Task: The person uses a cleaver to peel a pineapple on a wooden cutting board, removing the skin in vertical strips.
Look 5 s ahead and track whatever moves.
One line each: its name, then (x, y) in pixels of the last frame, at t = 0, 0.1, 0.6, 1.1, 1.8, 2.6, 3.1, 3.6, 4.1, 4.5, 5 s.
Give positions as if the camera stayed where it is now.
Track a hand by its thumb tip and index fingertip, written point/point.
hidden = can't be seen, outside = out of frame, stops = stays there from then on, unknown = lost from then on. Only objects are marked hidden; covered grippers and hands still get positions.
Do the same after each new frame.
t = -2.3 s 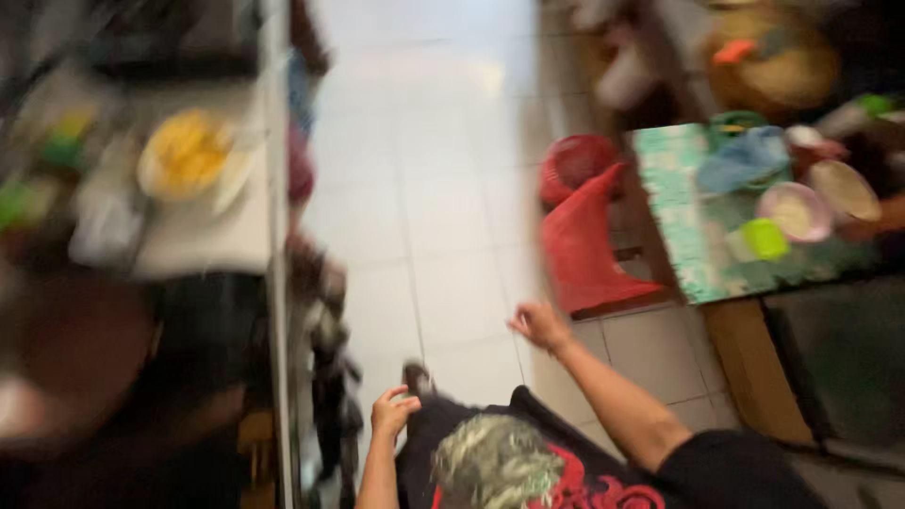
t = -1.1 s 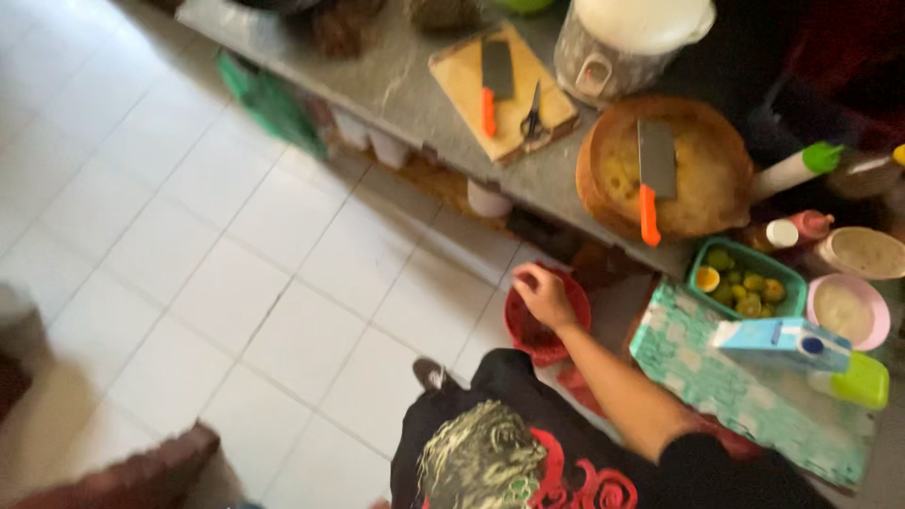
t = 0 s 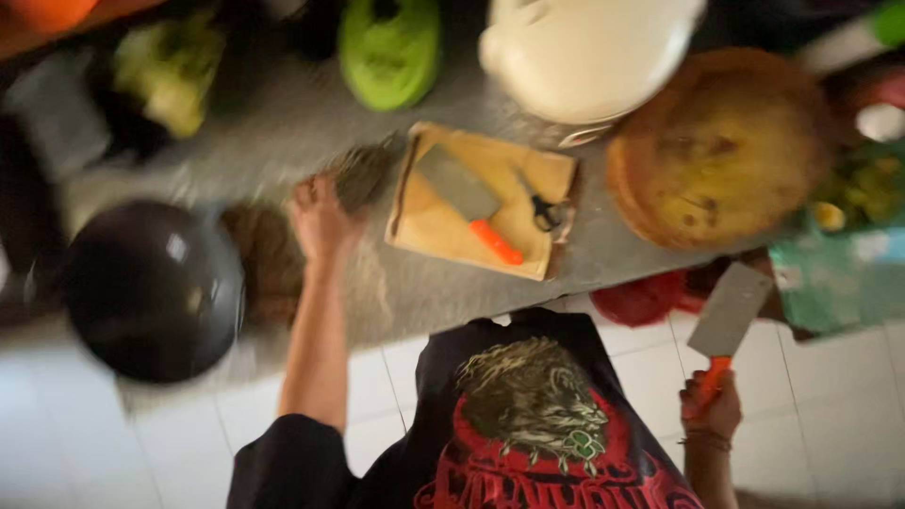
cleaver with orange handle: (725, 325) (723, 350) (765, 335) (759, 49) (869, 99) (777, 215) (764, 219) (725, 197) (717, 192) (780, 200) (747, 204)
small pineapple: (359, 175) (368, 163) (392, 160) (580, 309) (784, 209) (743, 189) (730, 189) (723, 183) (719, 186) (723, 187) (711, 191)
left hand: (366, 209)/(328, 173) (368, 211)/(334, 145) (371, 210)/(334, 153) (537, 350)/(502, 298) (694, 262)/(679, 195) (702, 247)/(679, 168) (717, 241)/(676, 164) (703, 237)/(668, 167) (725, 180)/(640, 159) (682, 239)/(695, 158) (685, 239)/(688, 162)
right hand: (734, 365)/(714, 358) (724, 393)/(701, 382) (727, 365)/(714, 370) (769, 89)/(770, 78) (832, 145)/(837, 137) (784, 253)/(788, 238) (778, 268)/(785, 255) (754, 261)/(751, 239) (727, 241)/(733, 220) (789, 248)/(798, 238) (773, 266)/(773, 245)

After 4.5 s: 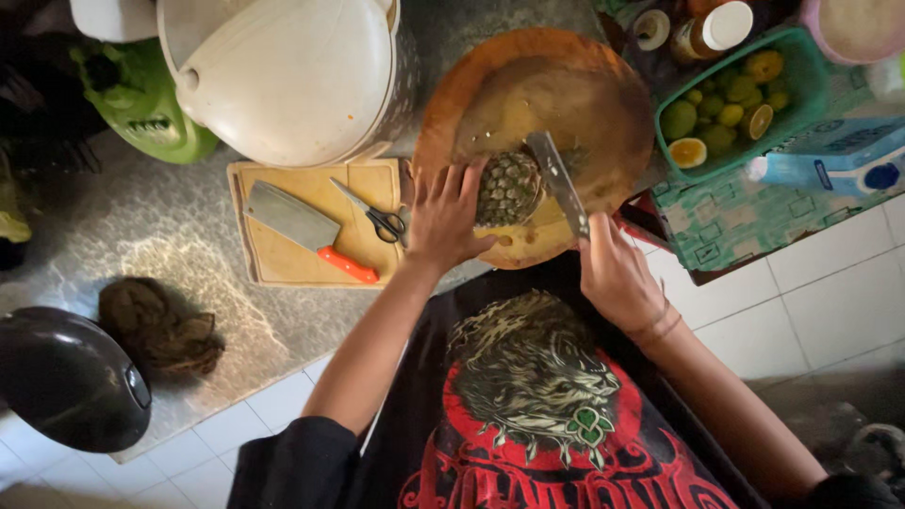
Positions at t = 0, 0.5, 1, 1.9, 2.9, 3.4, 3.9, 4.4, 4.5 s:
cleaver with orange handle: (563, 191) (533, 200) (517, 169) (532, 177) (580, 89) (580, 89) (602, 85) (769, 217) (767, 227)
small pineapple: (501, 189) (501, 190) (498, 186) (498, 175) (470, 182) (453, 180) stops
pineapple end trimmings: (571, 164) (571, 164) (571, 164) (571, 164) (544, 164) (606, 254) hidden hidden hidden
left hand: (494, 240)/(477, 153) (503, 235)/(475, 157) (507, 231)/(473, 162) (496, 221)/(468, 137) (457, 230)/(448, 149) (524, 270)/(524, 236) (585, 212)/(557, 158) (598, 146)/(568, 103) (588, 125)/(542, 87)
right hand: (582, 242)/(590, 228) (571, 262)/(566, 240) (569, 243)/(561, 216) (555, 234)/(557, 205) (542, 196)/(532, 172) (619, 276)/(621, 255) (644, 156)/(647, 106) (733, 289)/(761, 259) (722, 291)/(751, 266)

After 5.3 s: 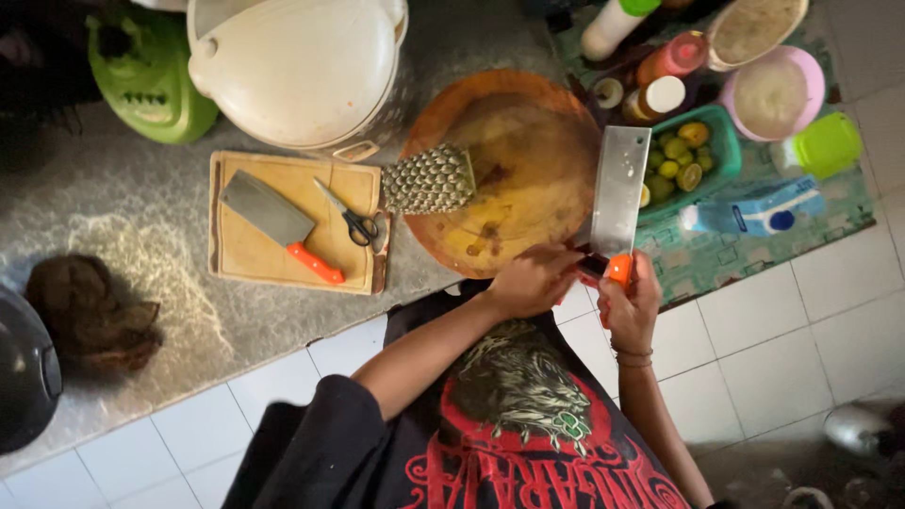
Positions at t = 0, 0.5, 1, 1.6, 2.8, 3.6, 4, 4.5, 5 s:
cleaver with orange handle: (619, 206) (650, 273) (641, 281) (640, 284) (625, 264) (601, 243) (516, 214) (484, 194) (476, 174)
small pineapple: (428, 181) (428, 181) (428, 181) (428, 181) (433, 176) (455, 184) (463, 188) (463, 182) (462, 173)
left hand: (577, 277)/(581, 248) (602, 311)/(598, 243) (626, 319)/(641, 255) (628, 289)/(628, 220) (429, 212)/(412, 143) (465, 218)/(448, 149) (469, 217)/(458, 161) (472, 214)/(461, 161) (473, 206)/(456, 165)
right hand: (607, 280)/(614, 257) (631, 333)/(643, 303) (620, 347)/(627, 318) (618, 339)/(629, 314) (619, 306)/(620, 299) (590, 280)/(594, 275) (542, 263)/(541, 223) (528, 269)/(520, 223) (516, 243)/(511, 211)

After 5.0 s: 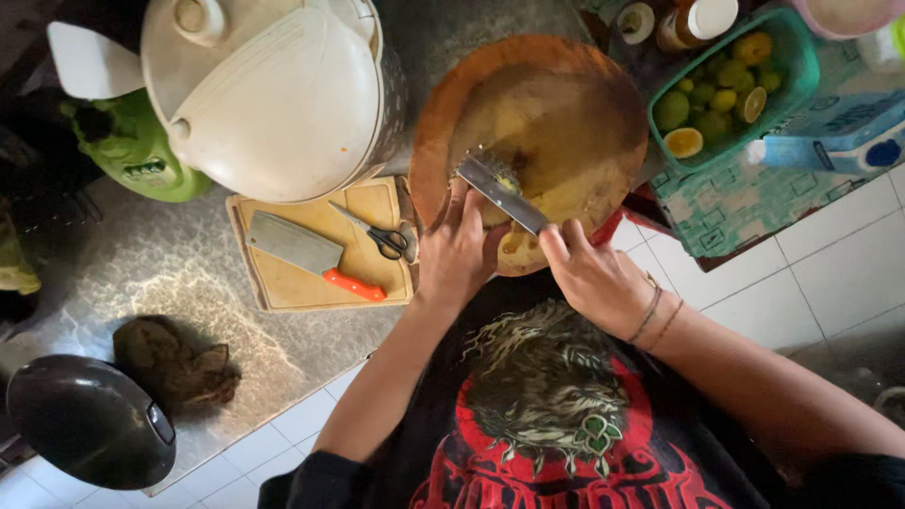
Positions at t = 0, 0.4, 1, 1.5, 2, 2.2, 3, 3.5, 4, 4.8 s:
cleaver with orange handle: (506, 199) (499, 187) (513, 209) (556, 223) (520, 237) (516, 232) (508, 203) (514, 183) (513, 224) (496, 227)
small pineapple: (489, 195) (494, 205) (494, 223) (496, 210) (493, 202) (494, 195) (495, 205) (499, 204) (493, 206) (491, 203)
left hand: (509, 228)/(481, 189) (507, 230)/(486, 199) (507, 237)/(484, 202) (488, 246)/(497, 200) (498, 234)/(479, 202) (498, 231)/(480, 200) (512, 232)/(489, 197) (519, 238)/(490, 199) (495, 238)/(484, 210) (489, 235)/(481, 211)
right hand: (563, 260)/(551, 226) (565, 256)/(549, 225) (555, 255)/(540, 206) (578, 264)/(582, 246) (586, 299)/(565, 252) (577, 288)/(560, 249) (550, 261)/(539, 228) (540, 252)/(542, 210) (577, 293)/(560, 254) (547, 295)/(535, 257)

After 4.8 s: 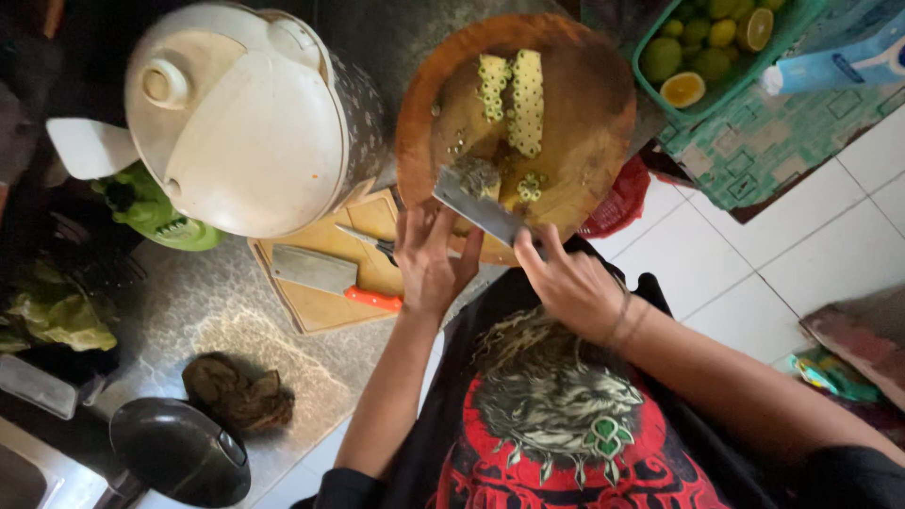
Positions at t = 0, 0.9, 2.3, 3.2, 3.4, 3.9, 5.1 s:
cleaver with orange handle: (484, 212) (495, 180) (517, 201) (489, 238) (479, 214) (503, 235) (520, 206)
small pineapple: (472, 189) (472, 194) (474, 211) (469, 207) (473, 196) stops
right hand: (550, 272)/(529, 236) (539, 246)/(524, 207) (532, 244)/(529, 217) (548, 276)/(525, 242) (536, 269)/(522, 235) (568, 296)/(548, 254) (539, 247)/(546, 207)

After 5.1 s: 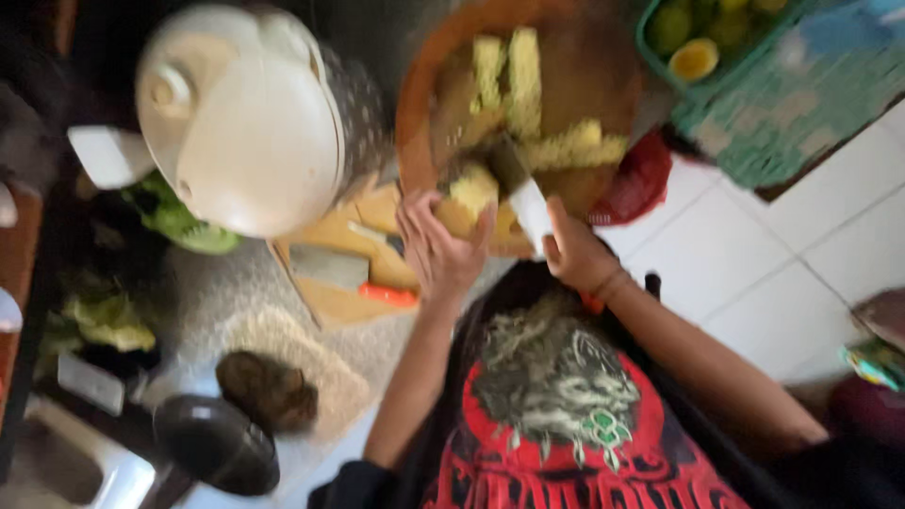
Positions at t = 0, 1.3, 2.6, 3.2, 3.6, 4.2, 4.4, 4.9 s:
cleaver with orange handle: (523, 198) (472, 195) (521, 175) (487, 223) (458, 194) (491, 186) (492, 177) (531, 175)
small pineapple: (468, 194) (460, 188) (463, 201) (469, 197) (464, 198) (461, 202) (462, 201) (466, 216)
left hand: (483, 205)/(442, 201) (472, 217)/(449, 205) (482, 211)/(437, 187) (473, 223)/(449, 196) (477, 224)/(451, 210) (478, 211)/(452, 198) (473, 197)/(445, 184) (482, 217)/(455, 194)
right hand: (544, 239)/(549, 197) (537, 260)/(522, 227) (555, 228)/(551, 201) (558, 269)/(526, 231) (532, 254)/(511, 223) (543, 238)/(520, 196) (541, 221)/(523, 177) (558, 227)/(559, 202)

